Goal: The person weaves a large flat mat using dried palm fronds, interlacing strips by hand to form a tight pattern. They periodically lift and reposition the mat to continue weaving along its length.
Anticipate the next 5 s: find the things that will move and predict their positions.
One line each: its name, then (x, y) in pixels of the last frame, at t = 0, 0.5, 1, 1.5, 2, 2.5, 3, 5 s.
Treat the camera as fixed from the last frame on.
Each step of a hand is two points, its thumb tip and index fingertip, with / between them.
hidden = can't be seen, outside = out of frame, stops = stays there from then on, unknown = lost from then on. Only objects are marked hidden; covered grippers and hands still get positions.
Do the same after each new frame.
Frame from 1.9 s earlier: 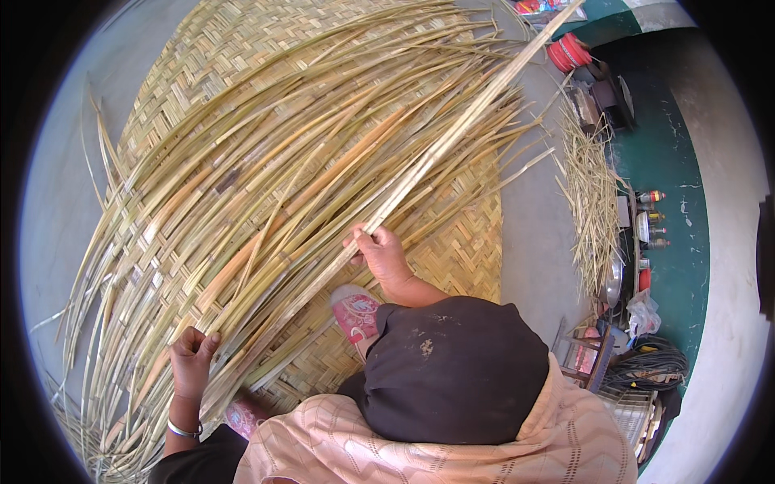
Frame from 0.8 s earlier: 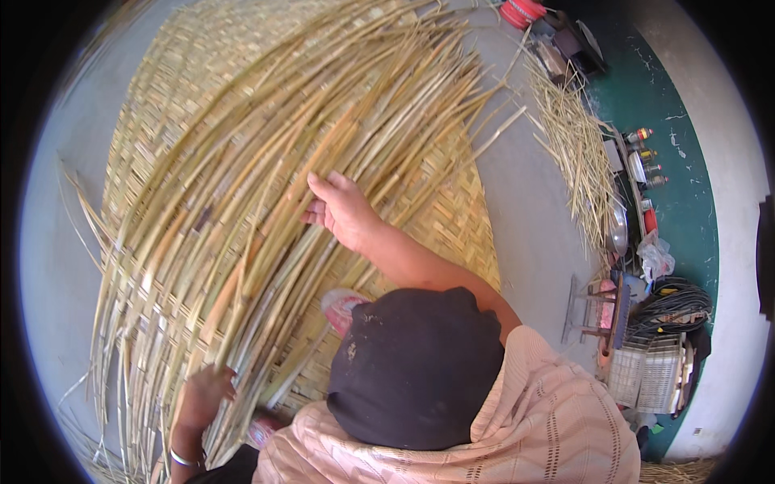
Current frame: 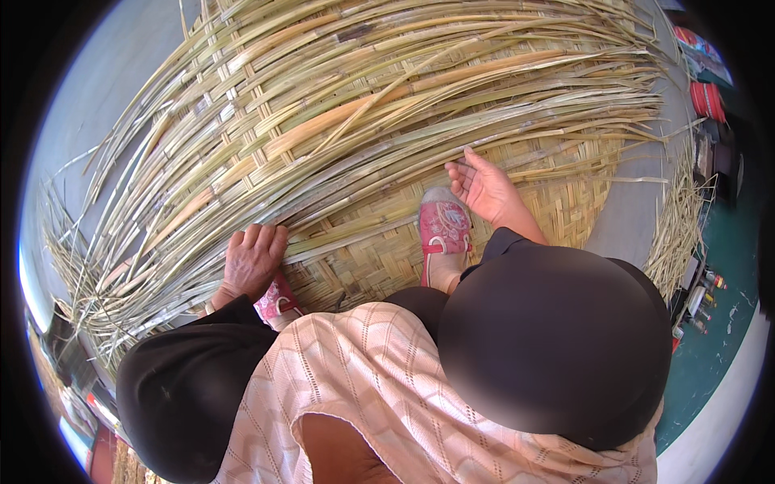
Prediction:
long flattened palm strip: (446, 157) (456, 172) (454, 175) (449, 180) (499, 157) (514, 149) (514, 58) hidden
left hand: (282, 251)/(280, 229) (289, 248)/(286, 228) (299, 254)/(296, 242) (288, 261)/(279, 267) (253, 269)/(239, 272) (231, 279)/(222, 286) (273, 137)/(282, 132) unknown
right hand: (467, 151)/(459, 158) (473, 158)/(464, 154) (471, 163)/(463, 161) (455, 169)/(449, 176) (502, 146)/(497, 143) (514, 133)/(511, 130) (504, 69)/(478, 70) unknown

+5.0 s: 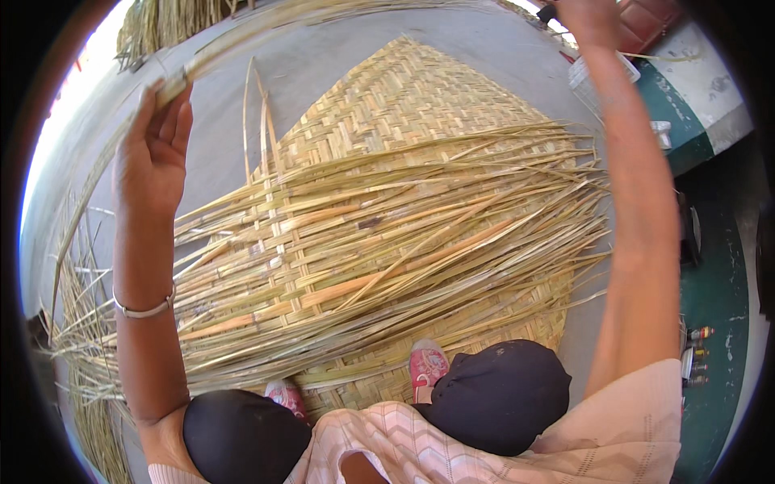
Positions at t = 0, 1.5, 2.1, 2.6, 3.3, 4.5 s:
long flattened palm strip: (212, 53) (267, 169) (270, 176) (279, 172) (306, 147) (307, 165)
narrow pale palm strip: (268, 157) (268, 157) (268, 157) (268, 157) (268, 157) (255, 142)
left hand: (148, 101)/(162, 88) (245, 165)/(248, 168) (201, 190)/(205, 195) (220, 191)/(222, 194) (249, 150)/(254, 160) (257, 156)/(258, 153)

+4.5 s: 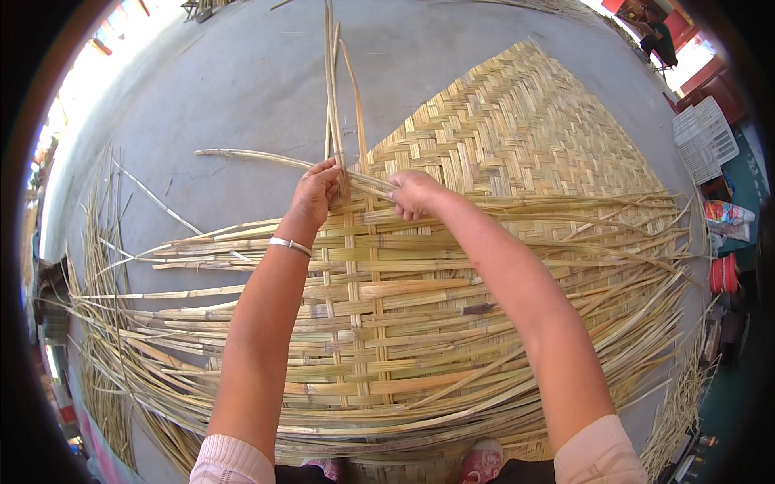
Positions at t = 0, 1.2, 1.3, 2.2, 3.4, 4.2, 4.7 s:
long flattened palm strip: (406, 194) (382, 188) (383, 189) (374, 196) (382, 196) (375, 199) (372, 199)
narrow pale palm strip: (338, 148) (350, 174) stops
left hand: (336, 164)/(338, 159) (323, 189)/(308, 195) (322, 192)/(308, 198) (328, 196)/(315, 203) (320, 199)/(300, 206) (342, 222)/(336, 201) (342, 221)/(335, 200)
right hand: (391, 194)/(389, 195) (389, 184)/(411, 185) (388, 185)/(410, 185) (395, 189)/(411, 190) (401, 186)/(421, 189) (394, 204)/(388, 200) (390, 207)/(378, 193)

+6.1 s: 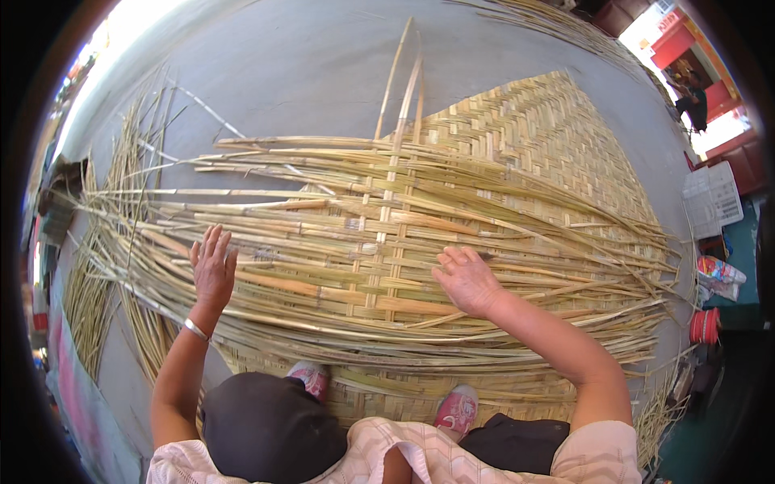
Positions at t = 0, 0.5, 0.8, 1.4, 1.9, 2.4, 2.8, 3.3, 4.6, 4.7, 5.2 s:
thin yellow-green palm strip: hidden hidden hidden (235, 419) (222, 412) (216, 409) (219, 394) (215, 407) stops
left hand: (235, 254)/(229, 234) (211, 423)/(194, 419) (209, 421)/(205, 421) (203, 434)/(196, 433) (243, 431)/(240, 433) (264, 456)/(265, 461) (279, 447)/(270, 448) (232, 442)/(224, 442) (219, 435)/(212, 436) (226, 432)/(223, 432) (215, 443)/(210, 446)
right hand: (450, 284)/(438, 269) (411, 279)/(395, 266) (391, 293)/(375, 283) (417, 305)/(404, 297) (414, 303)/(399, 295) (410, 301)/(402, 291) (416, 299)/(407, 288) (421, 300)/(413, 291) (427, 293)/(422, 281) (428, 294)/(423, 282) (431, 300)/(428, 289)

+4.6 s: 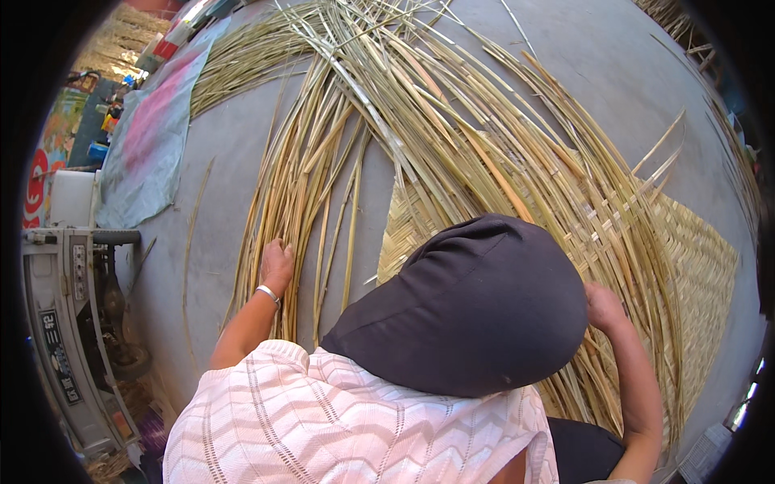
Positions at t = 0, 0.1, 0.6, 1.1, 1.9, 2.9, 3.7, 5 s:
long tapered yellow palm strip: hidden hidden hidden (243, 237) (241, 238) (347, 8) (653, 199) (750, 209)
left hand: (290, 247)/(281, 242) (301, 250)/(295, 247) (271, 249)/(261, 248) (251, 245)/(252, 252) (242, 238)/(242, 243) outside (568, 179)/(564, 143) unknown
right hand: (581, 301)/(582, 290) (581, 302)/(582, 291) (580, 308)/(581, 299) (580, 305)/(580, 295) (584, 308)/(584, 295) (575, 199)/(572, 168) unknown

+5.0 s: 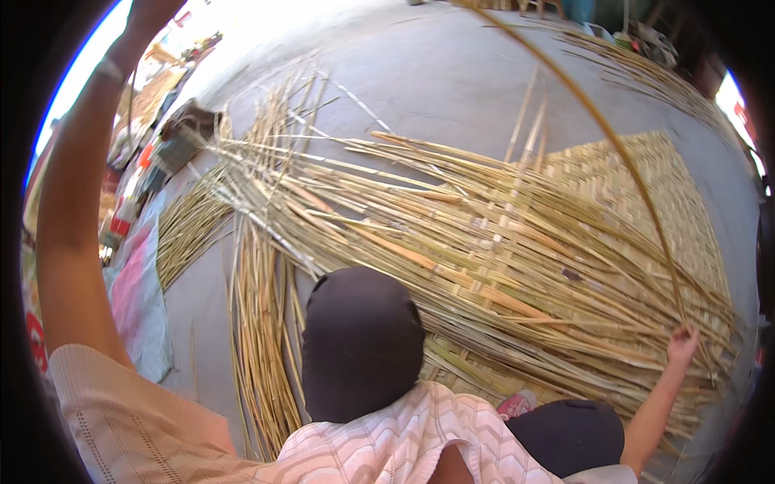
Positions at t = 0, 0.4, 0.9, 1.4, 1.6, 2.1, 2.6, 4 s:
long tapered yellow palm strip: (569, 85) (593, 248) (612, 266) (572, 287) (556, 289) (554, 291) (546, 303) (553, 305)
left hand: (212, 3)/outside (470, 192)/(472, 181) (551, 270)/(551, 254) (532, 283)/(526, 280) (521, 285)/(517, 282) (523, 287)/(515, 288) (506, 322)/(504, 308) (489, 316)/(487, 306)
right hand: (695, 327)/(689, 322) (674, 265)/(664, 261) (660, 264)/(652, 261) (585, 277)/(576, 278) (565, 284)/(556, 286) (566, 285)/(556, 291) (550, 300)/(544, 299) (585, 293)/(578, 299)

